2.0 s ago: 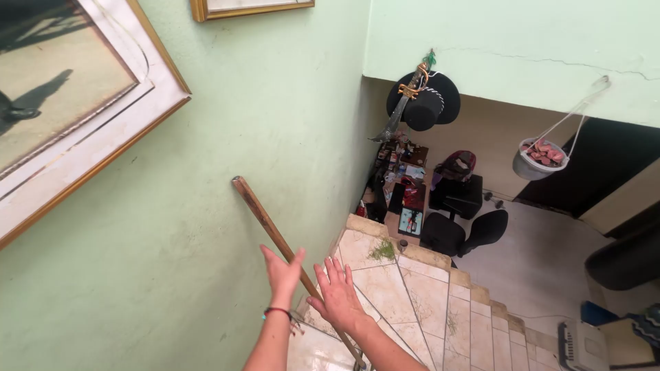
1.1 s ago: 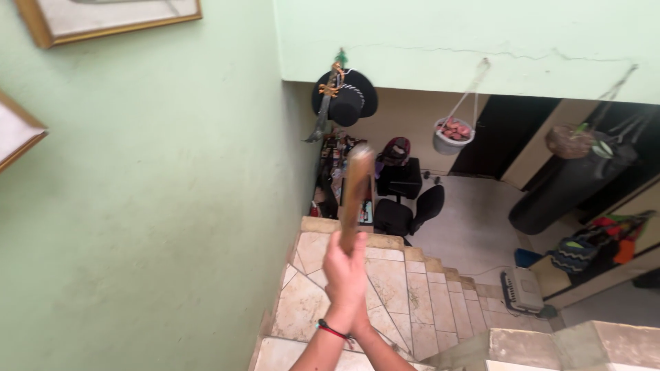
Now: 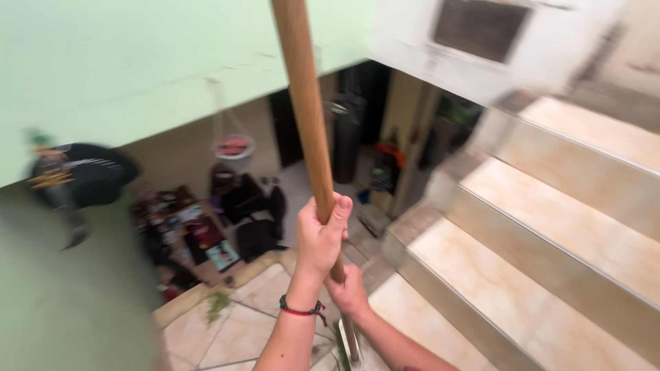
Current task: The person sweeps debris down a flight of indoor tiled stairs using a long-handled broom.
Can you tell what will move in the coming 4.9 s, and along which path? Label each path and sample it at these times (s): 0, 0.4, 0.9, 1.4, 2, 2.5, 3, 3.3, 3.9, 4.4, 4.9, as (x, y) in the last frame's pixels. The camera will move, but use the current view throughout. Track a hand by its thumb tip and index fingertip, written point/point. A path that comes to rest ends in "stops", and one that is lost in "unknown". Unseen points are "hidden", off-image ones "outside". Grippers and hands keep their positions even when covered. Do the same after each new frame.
wooden-handled broom with green bristles: (330, 235) (442, 241) (574, 248) outside outside outside outside outside outside outside outside
left hand: (346, 199)/(345, 206) (471, 219)/(465, 207) (636, 166)/(630, 179) outside outside outside outside outside outside outside outside
right hand: (324, 274)/(330, 286) (428, 224)/(428, 225) (532, 243)/(533, 254) (641, 259)/(642, 278) outside outside outside outside outside unknown

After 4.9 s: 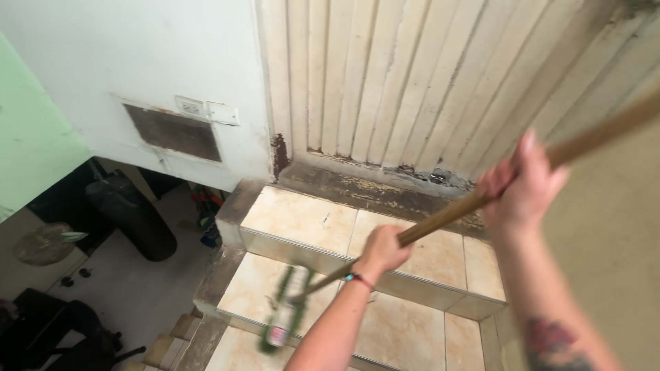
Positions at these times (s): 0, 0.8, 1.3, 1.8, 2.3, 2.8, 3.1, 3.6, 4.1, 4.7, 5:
wooden-handled broom with green bristles: (407, 236) (369, 219) (474, 226) (501, 260) (370, 260) (485, 271) (448, 292) (377, 273) (489, 273) (343, 267) (386, 262)
left hand: (413, 240)/(408, 244) (373, 227)/(366, 232) (476, 237)/(470, 236) (510, 275)/(497, 280) (366, 271)/(365, 265) (510, 284)/(502, 275) (450, 310)/(452, 302) (364, 282)/(365, 273) (503, 281)/(496, 288) (330, 276)/(331, 270) (390, 272)/(386, 264)
right hand: (531, 134)/(525, 165) (453, 116)/(449, 147) outside/(648, 96) (646, 122)/(642, 155) (482, 207)/(474, 233) (654, 186)/(639, 232) (657, 219)/(634, 263) (538, 227)/(525, 250) (560, 114)/(567, 148) (456, 219)/(448, 242) (454, 222)/(449, 232)

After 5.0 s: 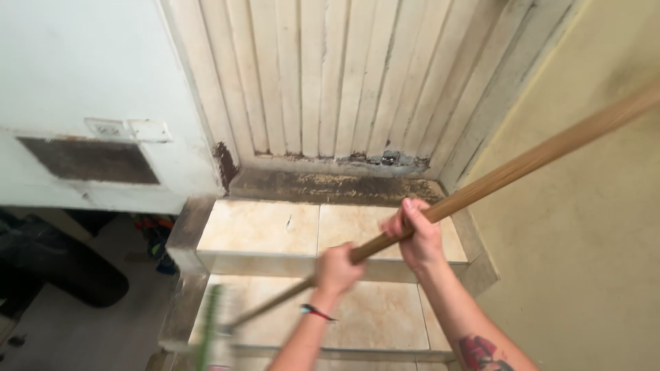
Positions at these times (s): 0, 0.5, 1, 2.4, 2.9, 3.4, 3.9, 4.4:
wooden-handled broom with green bristles: (359, 254) (419, 253) (311, 275) outside outside outside outside outside
left hand: (364, 262)/(359, 254) (430, 261)/(422, 265) (311, 277)/(312, 265) outside outside outside outside outside
right hand: (416, 201)/(413, 212) (445, 179)/(454, 202) (385, 209)/(378, 236) outside outside outside outside (493, 370)/outside

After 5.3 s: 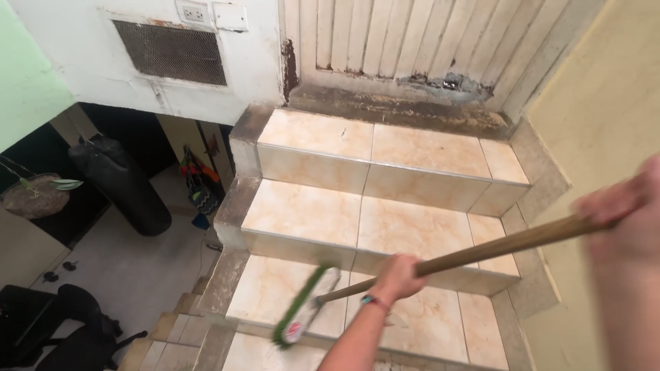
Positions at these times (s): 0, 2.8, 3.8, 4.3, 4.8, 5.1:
wooden-handled broom with green bristles: (428, 267) outside outside outside outside outside
left hand: (425, 275)/(422, 272) outside outside outside outside outside

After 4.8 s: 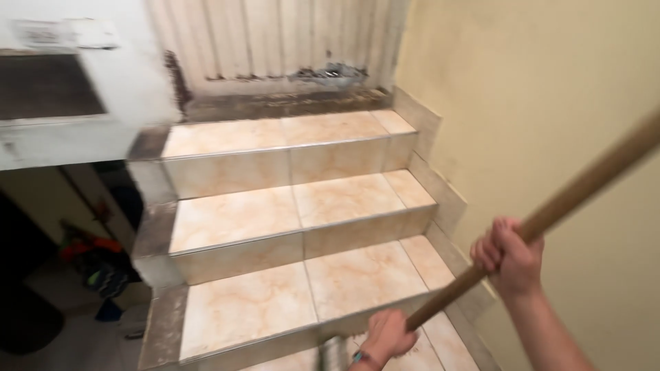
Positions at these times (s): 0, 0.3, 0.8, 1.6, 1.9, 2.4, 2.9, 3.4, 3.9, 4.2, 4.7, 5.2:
wooden-handled broom with green bristles: (423, 314) (375, 325) (413, 311) (460, 318) (436, 329) (366, 343) (430, 315) (355, 362) outside outside outside outside
left hand: (413, 337)/(401, 334) (372, 333)/(368, 336) (419, 332)/(410, 330) (458, 332)/(442, 335) (431, 342)/(424, 338) (354, 348)/(348, 349) (434, 317)/(421, 327) (351, 356)/(349, 360) outside outside outside outside
right hand: (490, 227)/(496, 251) (457, 225)/(459, 253) (432, 226)/(437, 243) (506, 224)/(513, 252) (495, 246)/(500, 268) (450, 255)/(454, 282) (466, 211)/(475, 239) (459, 263)/(458, 289) (468, 309)/(462, 329) (463, 338)/(455, 359) (518, 343)/outside outside

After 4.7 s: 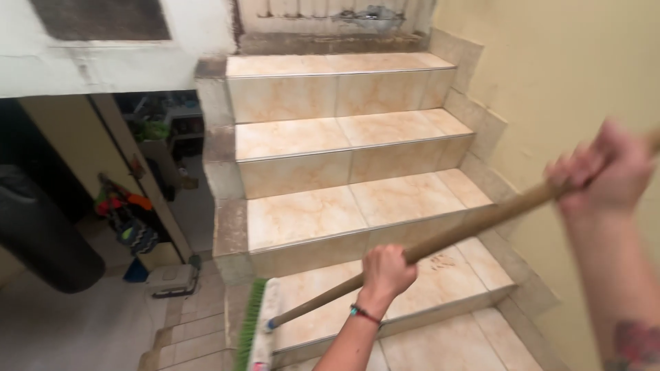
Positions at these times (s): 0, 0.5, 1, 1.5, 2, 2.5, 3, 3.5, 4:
wooden-handled broom with green bristles: (418, 253) (577, 273) (499, 295) (448, 294) (460, 299) (538, 321) (553, 318) (490, 274) (478, 286)
left hand: (411, 261)/(404, 265) (578, 279)/(558, 294) (506, 315)/(497, 320) (486, 318)/(483, 304) (502, 321)/(504, 303) outside/(562, 361) (558, 341)/(530, 335) (495, 290)/(480, 299) (474, 305)/(463, 309)
right hand: (610, 131)/(607, 172) outside (490, 233)/(508, 251) (434, 281)/(451, 290) (446, 293)/(457, 299) (516, 311)/(546, 336) (565, 251)/(580, 285) (500, 196)/(511, 216) (532, 198)/(543, 221)

